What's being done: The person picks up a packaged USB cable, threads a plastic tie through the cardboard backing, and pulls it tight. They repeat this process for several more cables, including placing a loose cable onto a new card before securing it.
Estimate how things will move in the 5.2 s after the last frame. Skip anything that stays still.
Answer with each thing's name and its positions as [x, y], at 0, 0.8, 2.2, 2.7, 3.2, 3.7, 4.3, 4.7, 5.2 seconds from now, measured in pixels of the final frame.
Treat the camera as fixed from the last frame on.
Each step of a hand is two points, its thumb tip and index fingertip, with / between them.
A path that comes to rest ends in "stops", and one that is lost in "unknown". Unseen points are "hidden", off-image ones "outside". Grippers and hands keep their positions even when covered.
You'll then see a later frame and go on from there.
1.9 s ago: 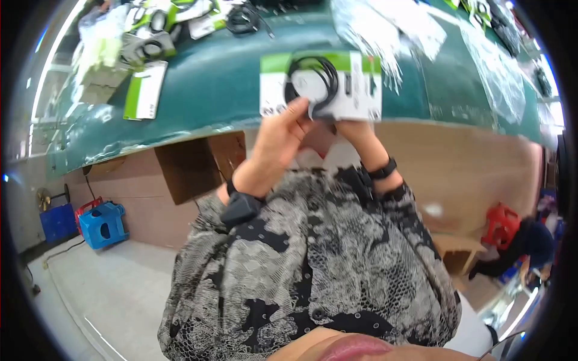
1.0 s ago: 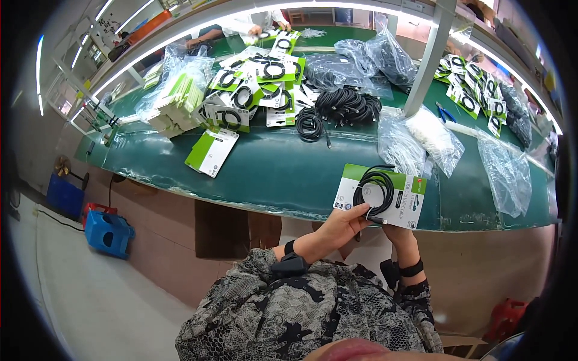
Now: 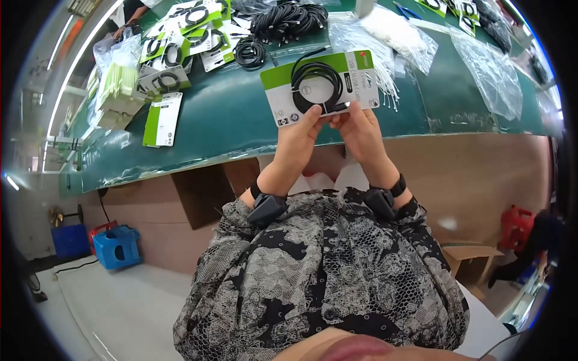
green and white card with coiled black USB cable: [320, 87] [333, 104] [316, 124] [315, 112] [325, 111] [332, 108] [340, 110] [342, 110] [334, 107]
left hand: [316, 104]/[317, 93] [322, 122]/[322, 110] [310, 119]/[313, 111] [318, 119]/[306, 108] [329, 121]/[317, 107] [330, 116]/[325, 105] [321, 110]/[339, 106] [330, 115]/[338, 115] [323, 115]/[334, 117]
right hand: [355, 104]/[339, 101] [341, 123]/[341, 107] [345, 115]/[337, 110] [339, 132]/[353, 119] [340, 120]/[349, 123] [349, 112]/[357, 107] [336, 128]/[343, 122] [335, 134]/[343, 124] [330, 128]/[338, 128]

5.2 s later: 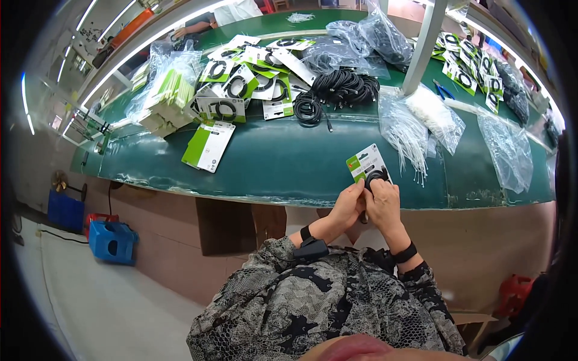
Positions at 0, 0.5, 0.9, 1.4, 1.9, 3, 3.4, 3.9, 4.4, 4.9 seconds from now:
green and white card with coiled black USB cable: [372, 173] [364, 166] [366, 173] [369, 188] [365, 178] [360, 171] [360, 168] [364, 173] [366, 172] [360, 171]
left hand: [362, 179]/[370, 182] [351, 164]/[361, 167] [356, 180]/[362, 177] [360, 186]/[365, 183] [357, 180]/[362, 174] [353, 178]/[356, 171] [353, 175]/[357, 169] [353, 176]/[358, 173] [357, 184]/[358, 176] [355, 185]/[357, 178]
right hand: [366, 191]/[373, 192] [362, 191]/[371, 181] [364, 195]/[365, 188] [368, 180]/[368, 176] [392, 170]/[398, 170] [372, 174]/[383, 178] [370, 185]/[377, 181] [370, 197]/[372, 191] [372, 190]/[373, 186] [369, 187]/[370, 185]

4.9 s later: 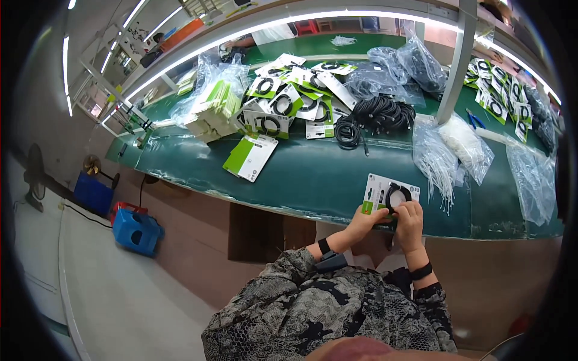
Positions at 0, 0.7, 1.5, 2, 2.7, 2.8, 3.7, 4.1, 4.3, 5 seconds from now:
green and white card with coiled black USB cable: [391, 198] [381, 194] [365, 189] [380, 176] [388, 158] [387, 158] [397, 174] [395, 182] [396, 189] [388, 179]
white plastic zip tie: hidden hidden hidden [431, 194] [390, 189] [389, 188] hidden hidden hidden hidden
left hand: [385, 211]/[387, 204] [373, 202]/[376, 203] [352, 195]/[351, 187] [365, 183]/[364, 178] [370, 178]/[378, 182] [370, 179]/[378, 182] [370, 181]/[382, 180] [377, 191]/[384, 188] [376, 195]/[382, 192] [375, 189]/[378, 179]
right hand: [397, 214]/[398, 211] [390, 215]/[393, 203] [431, 181]/[435, 183] [435, 192]/[433, 185] [399, 192]/[401, 191] [396, 191]/[398, 191] [398, 196]/[397, 190] [403, 198]/[408, 188] [402, 204]/[407, 192] [400, 204]/[402, 200]

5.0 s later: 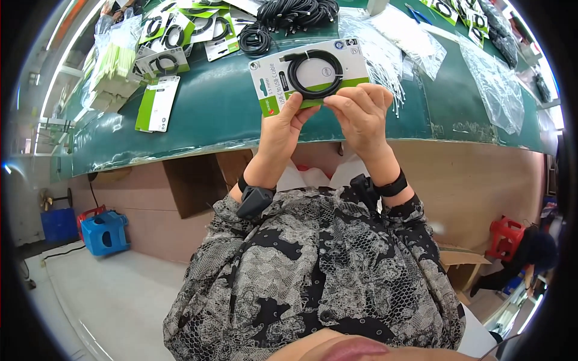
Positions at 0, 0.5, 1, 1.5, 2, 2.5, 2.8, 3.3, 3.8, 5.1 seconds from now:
green and white card with coiled black USB cable: [310, 77] [334, 128] [335, 131] [338, 130] [346, 150] [345, 157] [340, 159] [316, 86] [306, 75] [315, 84]
white plastic zip tie: hidden hidden hidden [328, 87] [333, 111] [339, 117] [343, 121] [349, 127] [327, 109] [325, 108]
left hand: [295, 93]/[297, 80] [314, 125]/[312, 107] [315, 133]/[311, 112] [321, 139]/[310, 110] [326, 151]/[322, 130] [326, 156]/[323, 137] [323, 160]/[315, 140] [302, 116]/[298, 99] [299, 98]/[287, 78] [309, 108]/[295, 92]
right hand: [333, 105]/[334, 99] [333, 121]/[331, 111] [331, 138]/[331, 117] [343, 123]/[319, 106] [358, 145]/[332, 127] [345, 133]/[320, 116] [363, 159]/[343, 140] [372, 136]/[372, 126] [342, 101]/[343, 94] [339, 106]/[338, 99]

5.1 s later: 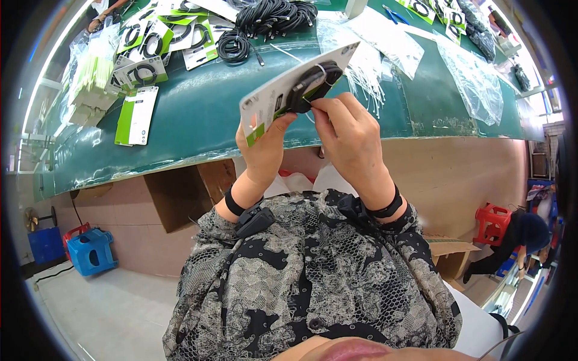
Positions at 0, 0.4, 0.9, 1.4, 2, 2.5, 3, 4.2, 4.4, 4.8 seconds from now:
green and white card with coiled black USB cable: [298, 90] [337, 128] [316, 96] [321, 100] [317, 94] [298, 98] [304, 106] [319, 112] [321, 112] [313, 107]
white plastic zip tie: [309, 114] [313, 121] [316, 128] [324, 123] [321, 112] hidden hidden [304, 122] [305, 123] [296, 116]
left hand: [292, 115]/[278, 99] [313, 141]/[305, 126] [281, 114]/[283, 93] [292, 116]/[295, 98] [299, 103]/[299, 91] [300, 111]/[291, 99] [303, 114]/[290, 101] [302, 116]/[310, 106] [293, 110]/[305, 105] [286, 102]/[299, 100]
right hand: [322, 111]/[321, 104] [326, 115]/[338, 110] [333, 106]/[337, 82] [316, 114]/[324, 90] [338, 110]/[335, 101] [308, 118]/[309, 115] [314, 129]/[316, 124] [321, 126]/[317, 111] [323, 116]/[315, 104] [321, 109]/[312, 102]

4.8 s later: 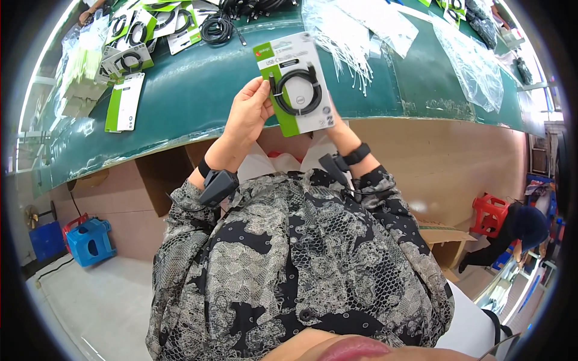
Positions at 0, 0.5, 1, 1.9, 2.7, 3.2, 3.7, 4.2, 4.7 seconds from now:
green and white card with coiled black USB cable: [294, 85] [290, 79] [292, 80] [292, 74] [271, 84] [272, 71] [242, 34] [241, 56] [242, 48]
white plastic zip tie: hidden hidden hidden hidden [333, 69] [360, 41] [368, 124] [533, 264] [434, 147]
left hand: [265, 80]/[278, 78] [277, 81]/[277, 72] [278, 77]/[278, 64] [291, 89]/[288, 77] [266, 101]/[264, 89] [266, 87]/[272, 77] [237, 59]/[260, 49] [227, 80]/[247, 73] [219, 76]/[248, 67]
right hand: [304, 87]/[295, 80] [307, 74]/[309, 70] [311, 74]/[309, 75] [308, 76]/[306, 69] [341, 68]/[337, 67] [361, 39]/[359, 34] [404, 102]/[403, 106] [512, 318]/[515, 319] [412, 158]/[398, 155]

